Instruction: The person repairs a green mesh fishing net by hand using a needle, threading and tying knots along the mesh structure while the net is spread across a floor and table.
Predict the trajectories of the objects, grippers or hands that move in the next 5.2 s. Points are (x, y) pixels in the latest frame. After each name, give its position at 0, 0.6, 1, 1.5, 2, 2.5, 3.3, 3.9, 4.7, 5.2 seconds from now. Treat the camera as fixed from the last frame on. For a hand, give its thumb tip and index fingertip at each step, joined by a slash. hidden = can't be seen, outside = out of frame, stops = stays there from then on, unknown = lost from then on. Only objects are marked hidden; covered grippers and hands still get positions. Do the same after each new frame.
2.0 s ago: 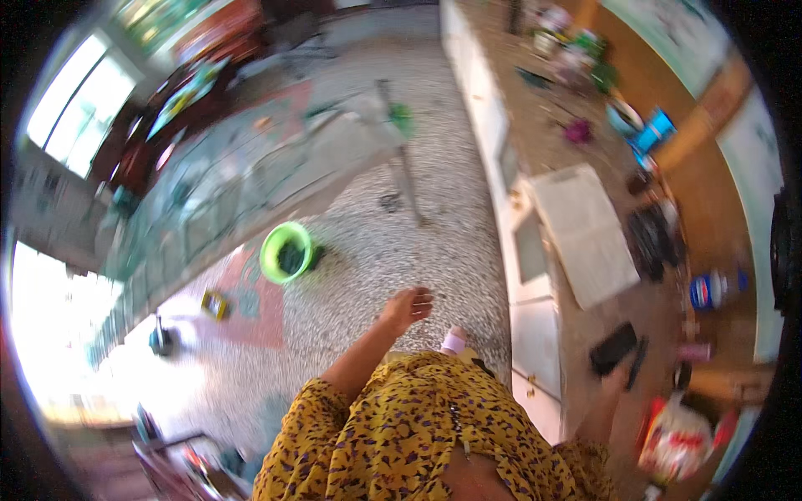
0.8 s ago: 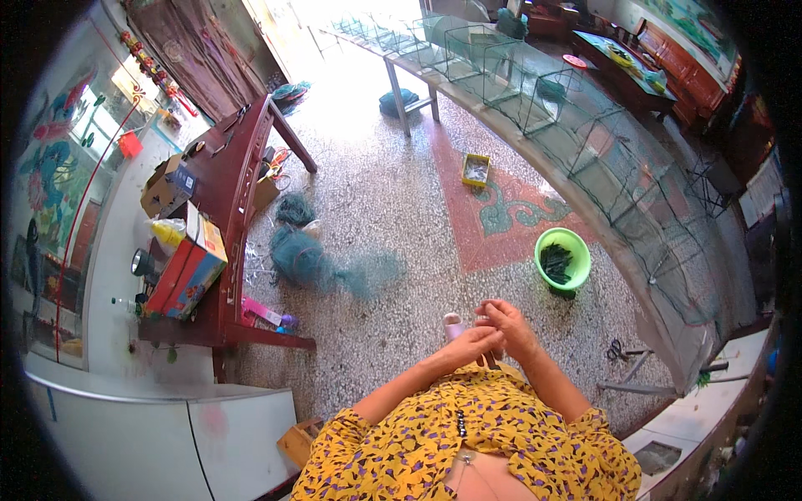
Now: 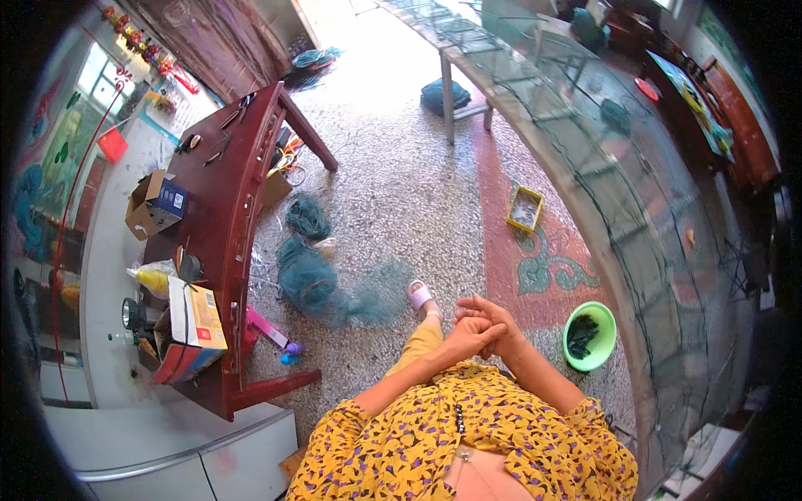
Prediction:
long green mesh fishing net trap: (608, 163) (608, 163) (608, 163) (608, 163) (608, 163) (608, 163) outside outside outside outside
left hand: (504, 326)/(492, 346) (427, 172)/(424, 194) (406, 91)/(411, 102) (378, 52)/(384, 58) (365, 26)/(369, 30) (378, 10)/(381, 15) outside outside outside outside
right hand: (479, 296)/(460, 304) (407, 165)/(399, 177) (394, 84)/(394, 94) (382, 14)/(383, 18) outside outside outside outside outside outside

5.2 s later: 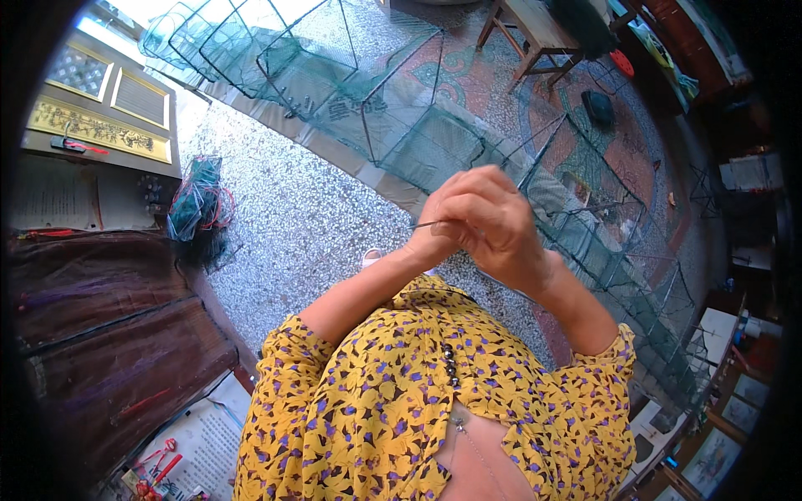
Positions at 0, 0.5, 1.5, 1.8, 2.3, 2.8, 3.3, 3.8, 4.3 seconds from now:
netting needle with dark twine: (436, 223) (722, 201) (461, 251) (608, 231) (540, 195) (510, 218) (522, 246) (533, 273) (542, 298)
long green mesh fishing net trap: (482, 163) (504, 184) (506, 199) (496, 185) (502, 197) (486, 180) (486, 167) (526, 216) (521, 234)
left hand: (481, 207)/(485, 193) (492, 175)/(495, 185) (475, 219)/(480, 214) (516, 231)/(520, 216) (469, 182)/(475, 192) (467, 208)/(473, 218) (547, 227)/(546, 212) (543, 204)/(542, 210) (547, 233)/(536, 236)
right hand: (468, 211)/(467, 202) (742, 193)/(739, 167) (477, 244)/(481, 234) (697, 183)/(661, 153) (552, 193)/(553, 190) (518, 222)/(521, 212) (618, 213)/(601, 204) (654, 281)/(653, 266) (534, 297)/(543, 292)

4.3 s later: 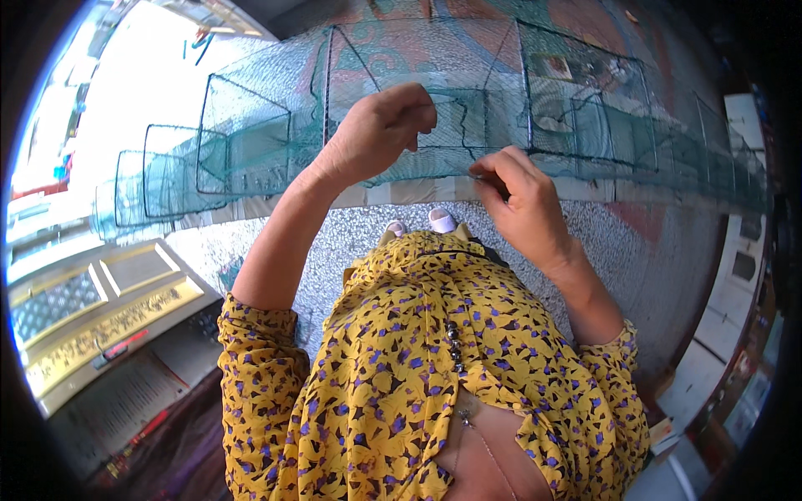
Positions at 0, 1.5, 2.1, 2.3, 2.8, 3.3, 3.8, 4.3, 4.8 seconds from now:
netting needle with dark twine: (489, 178) hidden (515, 112) (520, 114) (529, 119) (538, 124) (520, 104) (475, 95) (467, 98)
small metal clip: hidden hidden hidden hidden hidden (322, 210) (461, 140) (448, 134) (453, 142)
long green mesh fishing net trap: (445, 132) (542, 133) (376, 146) (376, 146) (376, 146) (376, 146) (472, 133) (455, 132) (458, 132)
left hand: (431, 115)/(428, 125) (473, 159)/(472, 157) (341, 208)/(341, 203) (313, 197)/(302, 192) (306, 190)/(297, 191) (318, 213)/(320, 203) (458, 145)/(465, 137) (438, 137)/(443, 130) (444, 145)/(449, 137)
right hand: (482, 182)/(483, 171) (497, 159)/(502, 155) (505, 135)/(510, 139) (498, 132)/(499, 131) (487, 137)/(502, 143) (513, 122)/(525, 123) (494, 106)/(513, 109) (448, 101)/(470, 103) (444, 104)/(466, 107)

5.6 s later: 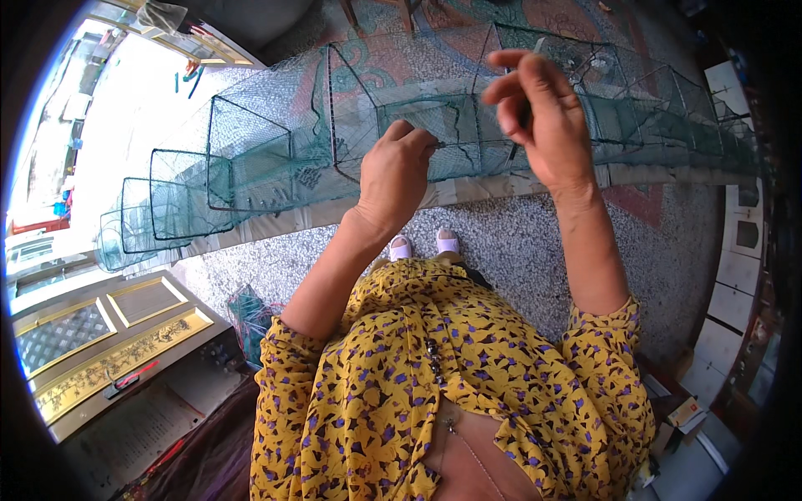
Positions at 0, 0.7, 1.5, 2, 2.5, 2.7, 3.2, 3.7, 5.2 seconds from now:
netting needle with dark twine: (518, 140) (472, 132) (486, 173) (489, 182) (471, 155) (459, 131) (467, 117) (435, 225) (450, 112)
small metal clip: (437, 145) (436, 142) (444, 143) (450, 144) (458, 144) (462, 142) (458, 139) (460, 138) (453, 132)
long green mesh fishing net trap: (432, 132) (432, 127) (487, 108) (449, 128) (450, 122) (448, 116) (444, 115) (451, 125) (437, 131)
left hand: (431, 148)/(433, 143) (425, 144)/(428, 141) (443, 156)/(445, 145) (437, 139)/(436, 136) (446, 135)/(442, 135) (449, 134)/(443, 133) (446, 134)/(444, 135) (453, 144)/(456, 136) (389, 171)/(400, 166)
right hand: (535, 65)/(493, 64) outside (325, 36)/(320, 61) (478, 174)/(488, 172) (461, 158)/(470, 146) (456, 149)/(467, 129) (481, 97)/(488, 99) (382, 308)/(376, 305) (456, 92)/(461, 96)

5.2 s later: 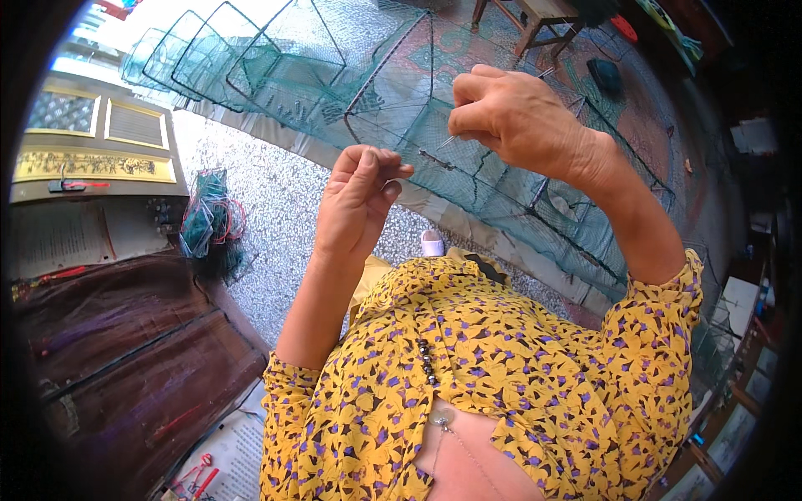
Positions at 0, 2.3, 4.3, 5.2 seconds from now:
netting needle with dark twine: (451, 139) hidden hidden (438, 117)
left hand: (363, 154)/(376, 156) (371, 138)/(383, 137) (427, 136)/(433, 125) (394, 150)/(400, 153)

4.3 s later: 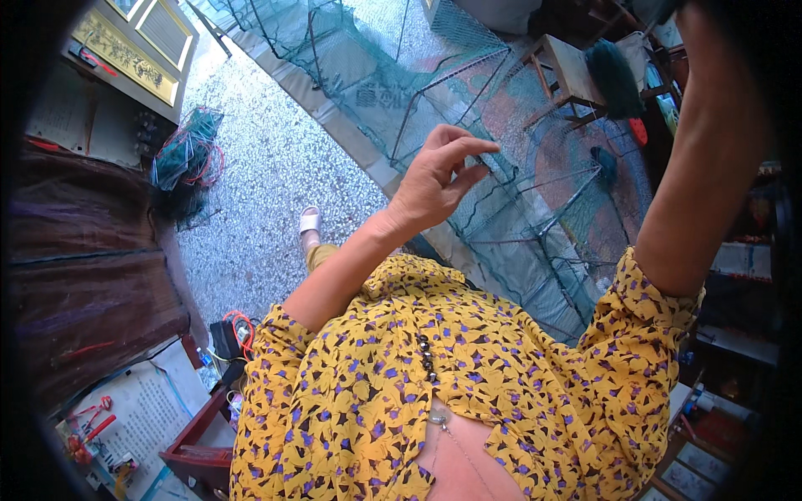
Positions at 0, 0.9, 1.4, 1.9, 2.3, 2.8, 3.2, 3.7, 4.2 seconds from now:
netting needle with dark twine: hidden (490, 144) (534, 111) (639, 39) (540, 104) (488, 142) (447, 159) (637, 92) (470, 107)
long green mesh fishing net trap: (482, 175) (475, 174) (474, 177) (485, 170) (476, 167) (479, 177) (478, 194) (476, 177) (466, 169)
left hand: (474, 155)/(482, 149) (433, 155)/(437, 159) (466, 151)/(466, 147) (465, 151)/(476, 144) (419, 122)/(430, 129) (431, 147)/(438, 155) (429, 156)/(435, 161) (469, 154)/(468, 150) (396, 113)/(407, 119)

